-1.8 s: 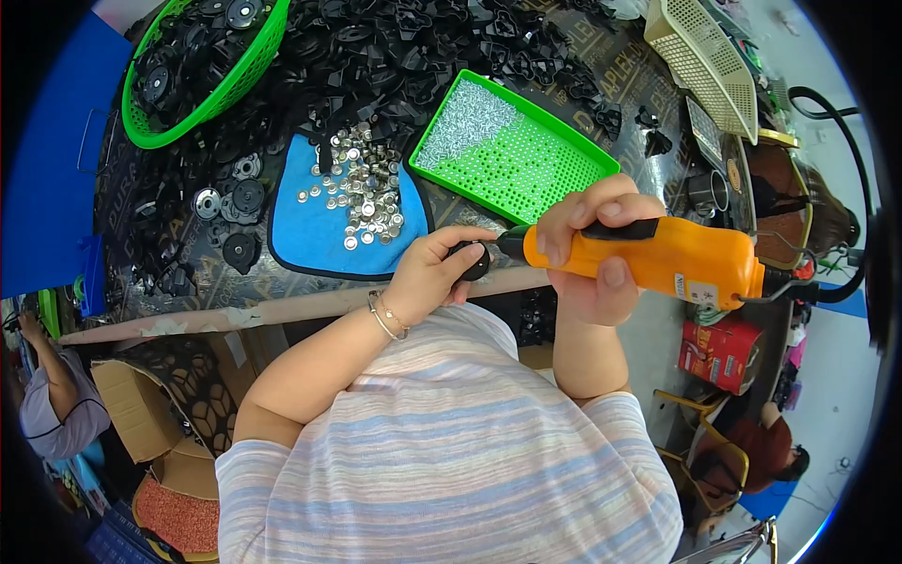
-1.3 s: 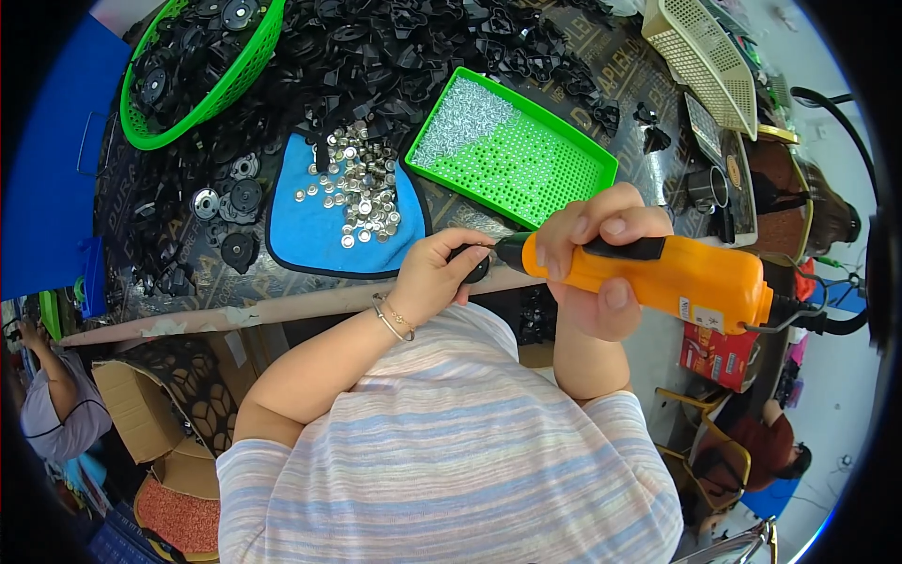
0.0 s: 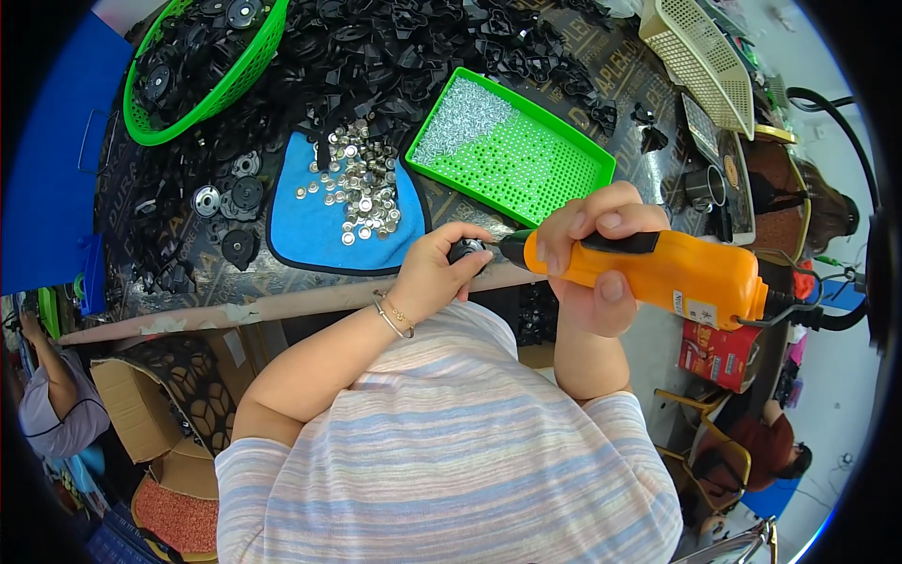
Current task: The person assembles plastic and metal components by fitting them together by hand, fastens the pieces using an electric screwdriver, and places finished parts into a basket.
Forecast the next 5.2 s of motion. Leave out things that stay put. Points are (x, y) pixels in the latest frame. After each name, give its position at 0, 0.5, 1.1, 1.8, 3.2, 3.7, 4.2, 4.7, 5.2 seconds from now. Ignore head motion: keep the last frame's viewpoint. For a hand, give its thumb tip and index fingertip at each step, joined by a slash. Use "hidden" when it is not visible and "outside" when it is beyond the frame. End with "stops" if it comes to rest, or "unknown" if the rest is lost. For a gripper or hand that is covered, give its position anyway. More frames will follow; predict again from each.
orange electric screwdriver: (654, 269) (623, 256) (676, 226) (655, 200) (619, 276) (669, 251) (645, 219) (668, 216) (652, 193)
round black plastic assembly: (468, 255) (467, 255) (464, 244) (471, 245) (474, 246) (404, 157) hidden hidden hidden
round black plastic assembly: (240, 247) (240, 247) (240, 247) (240, 247) (240, 247) (240, 247) (240, 247) (243, 251) (417, 242)
left hand: (487, 256)/(488, 244) (488, 264)/(483, 242) (480, 254)/(478, 233) (474, 272)/(482, 221) (480, 273)/(485, 224) (417, 180)/(403, 120) (174, 161)/(157, 142) (256, 246)/(234, 238) (415, 235)/(425, 222)
right hand: (610, 289)/(608, 220) (564, 267)/(563, 211) (651, 225)/(652, 178) (620, 185)/(632, 161) (550, 297)/(553, 243) (659, 264)/(652, 211) (637, 224)/(628, 178) (644, 208)/(659, 170) (614, 176)/(634, 155)

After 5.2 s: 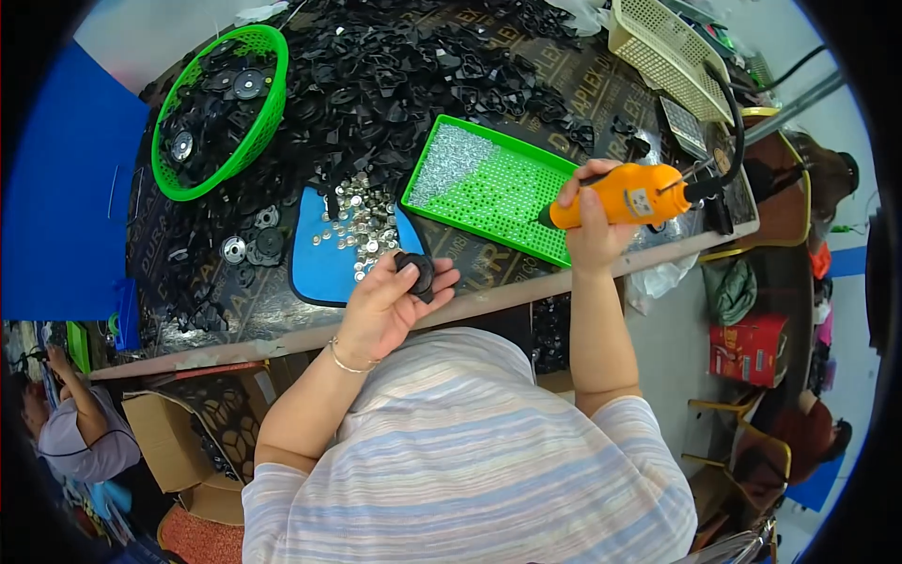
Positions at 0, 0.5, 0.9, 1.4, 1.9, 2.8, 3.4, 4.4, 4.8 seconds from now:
orange electric screwdriver: (620, 197) (616, 193) (615, 188) (608, 255) (577, 247) (626, 206) (643, 219) (568, 242) (631, 218)
round black plastic assembly: (414, 274) (441, 273) (459, 269) (464, 270) (464, 272) (468, 276) stops
left hand: (413, 268)/(422, 256) (439, 265)/(437, 255) (460, 268)/(460, 259) (467, 270)/(467, 263) (467, 272)/(467, 265) (467, 277)/(468, 267) (469, 276)/(471, 267) (469, 279)/(469, 266) (467, 278)/(476, 259)
right hand: (581, 190)/(598, 166) (574, 187)/(590, 162) (575, 183)/(588, 160) (569, 270)/(565, 216) (508, 262)/(516, 223) (581, 202)/(599, 176) (608, 212)/(618, 179) (496, 272)/(500, 218) (588, 220)/(598, 187)

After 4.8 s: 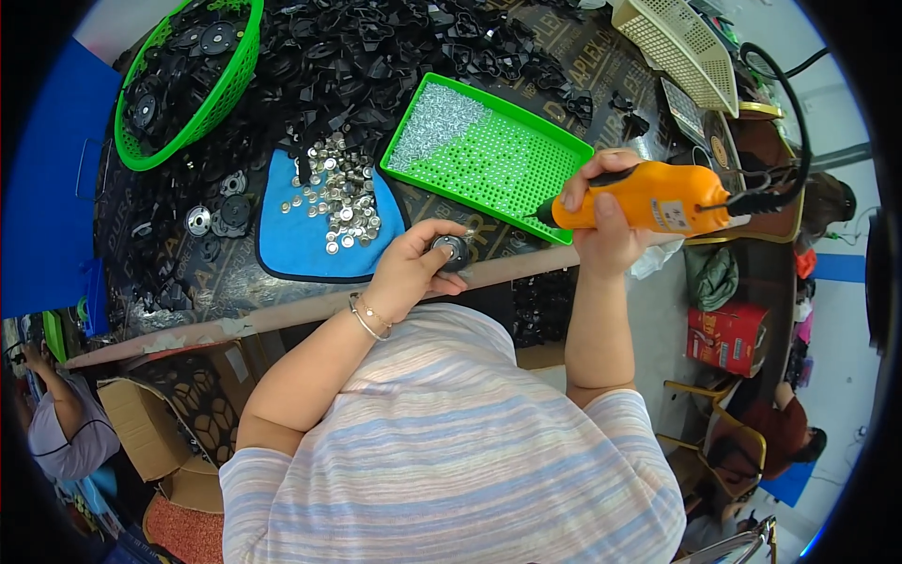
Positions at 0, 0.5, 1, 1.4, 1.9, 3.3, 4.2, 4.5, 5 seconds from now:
orange electric screwdriver: (641, 199) (631, 188) (640, 191) (474, 253) (515, 258) (492, 282) (539, 132) stops
round black plastic assembly: (451, 252) (447, 251) (453, 250) (455, 249) (455, 249) (149, 109) stops
left hand: (450, 251)/(460, 230) (449, 251)/(456, 227) (459, 278)/(460, 227) (463, 275)/(463, 227) (462, 274)/(461, 227) (156, 122)/(120, 107) (194, 266)/(145, 244) (219, 291)/(161, 248) (208, 249)/(155, 249)
right hand: (594, 196)/(606, 162) (575, 185)/(595, 157) (602, 192)/(615, 161) (551, 273)/(556, 212) (490, 275)/(496, 218) (579, 228)/(560, 175) (793, 244)/(792, 215) (763, 291)/(752, 245) (494, 382)/(500, 328)

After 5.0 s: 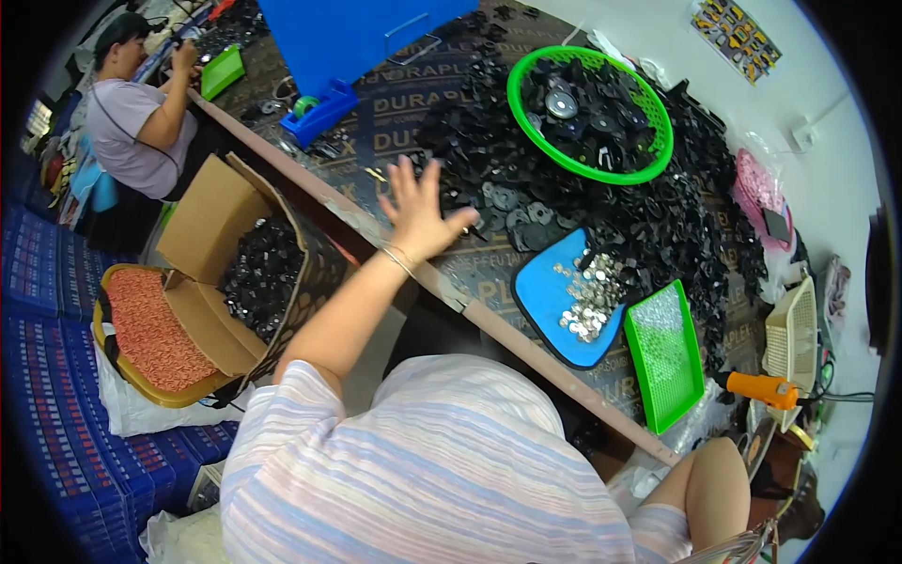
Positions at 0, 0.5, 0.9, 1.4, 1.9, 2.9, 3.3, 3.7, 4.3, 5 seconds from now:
black plastic bracket: hidden hidden hidden (485, 254) (530, 292) (532, 304) (526, 307) (508, 298) stops
small silver metal cap: hidden hidden hidden (559, 269) (562, 273) (540, 302) (530, 306) (511, 296) (510, 290) hidden
black plastic disc: hidden hidden hidden (535, 237) (535, 237) (535, 237) (535, 237) (536, 241) (530, 277) (508, 291)
left hand: (471, 217)/(431, 163) (456, 194)/(430, 162) (447, 187)/(431, 169) (488, 260)/(487, 244) (526, 294)/(532, 286) (519, 300)/(532, 294) (514, 301)/(527, 295) (496, 295)/(511, 287) (496, 289)/(510, 279) (502, 292)/(504, 279)
right hand: (706, 447)/(714, 432) (640, 419)/(650, 405) (598, 389)/(606, 373) (568, 293)/(576, 275) (556, 279)/(562, 267) (543, 318)/(547, 302) (546, 273)/(554, 246) (539, 264)/(544, 231) (526, 300)/(538, 260) (523, 307)/(541, 266)

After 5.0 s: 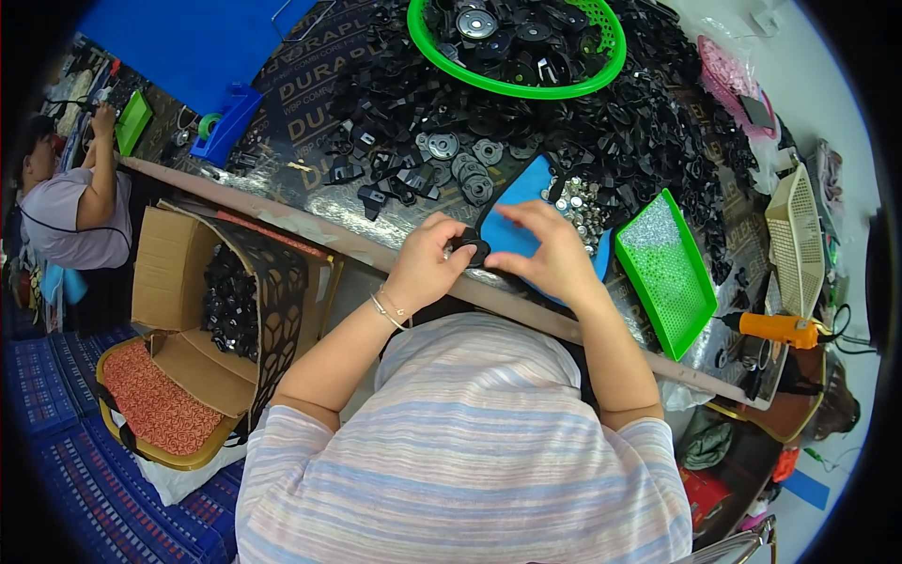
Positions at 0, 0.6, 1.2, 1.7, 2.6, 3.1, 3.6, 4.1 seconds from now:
small silver metal cap: hidden hidden (520, 236) (495, 255) (490, 257) (486, 255) (489, 252) hidden
black plastic disc: (478, 188) (478, 188) (478, 188) (478, 188) (484, 187) (514, 220) (517, 224) (493, 249)
left hand: (467, 249)/(466, 233) (412, 187)/(430, 171) (477, 244)/(490, 231) (477, 252)/(492, 242) (469, 256)/(485, 243) (466, 253)/(483, 242) (468, 251)/(486, 240) (470, 246)/(484, 233)
right hand: (494, 261)/(502, 211) (544, 221)/(541, 209) (528, 237)/(529, 230) (511, 225)/(511, 205) (494, 204)/(494, 163) (526, 242)/(520, 213) (517, 254)/(521, 206) (494, 275)/(497, 225)

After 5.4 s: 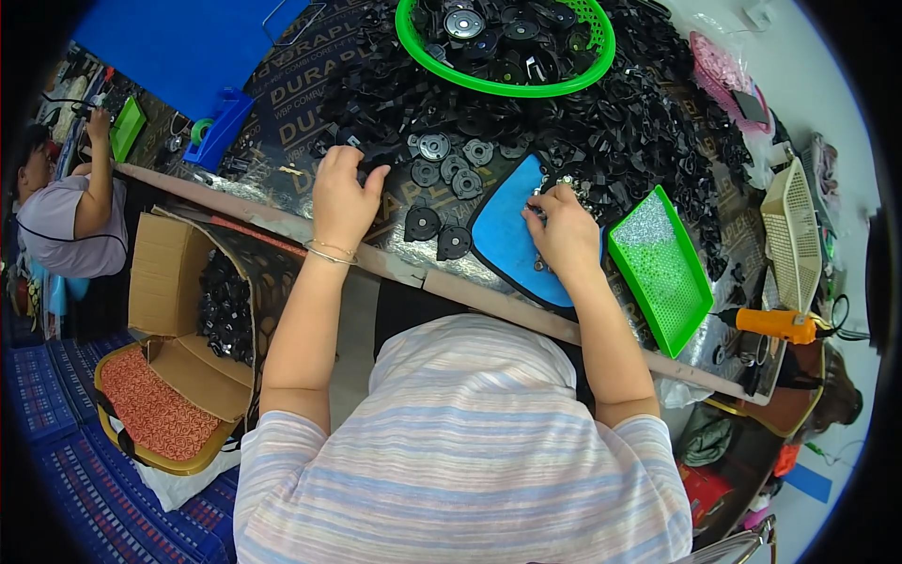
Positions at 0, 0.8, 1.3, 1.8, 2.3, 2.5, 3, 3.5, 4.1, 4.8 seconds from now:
black plastic bracket: hidden hidden (484, 227) (474, 244) (464, 250) (470, 251) (475, 254) (478, 253) (475, 257) (483, 254)
small silver metal cap: hidden (540, 206) (494, 225) (475, 241) (464, 247) (470, 248) (476, 252) (479, 250) stops
black plastic disc: hidden hidden hidden hidden hidden (501, 158) (511, 199) (501, 229) (485, 257) (485, 254)
left hand: (380, 169)/(362, 160) (404, 155)/(402, 135) (464, 206)/(485, 207) (451, 227)/(469, 229) (440, 236)/(458, 235) (447, 237)/(464, 237) (453, 242)/(472, 238) (457, 242)/(476, 235) (475, 260)/(481, 240) (471, 248)/(484, 235)
right hand: (531, 217)/(534, 206) (533, 215)/(539, 203) (500, 240)/(506, 223) (502, 205)/(502, 184) (504, 162)/(482, 143) (512, 172)/(503, 153) (516, 216)/(501, 173) (513, 257)/(499, 208) (492, 282)/(481, 238) (501, 252)/(496, 234)

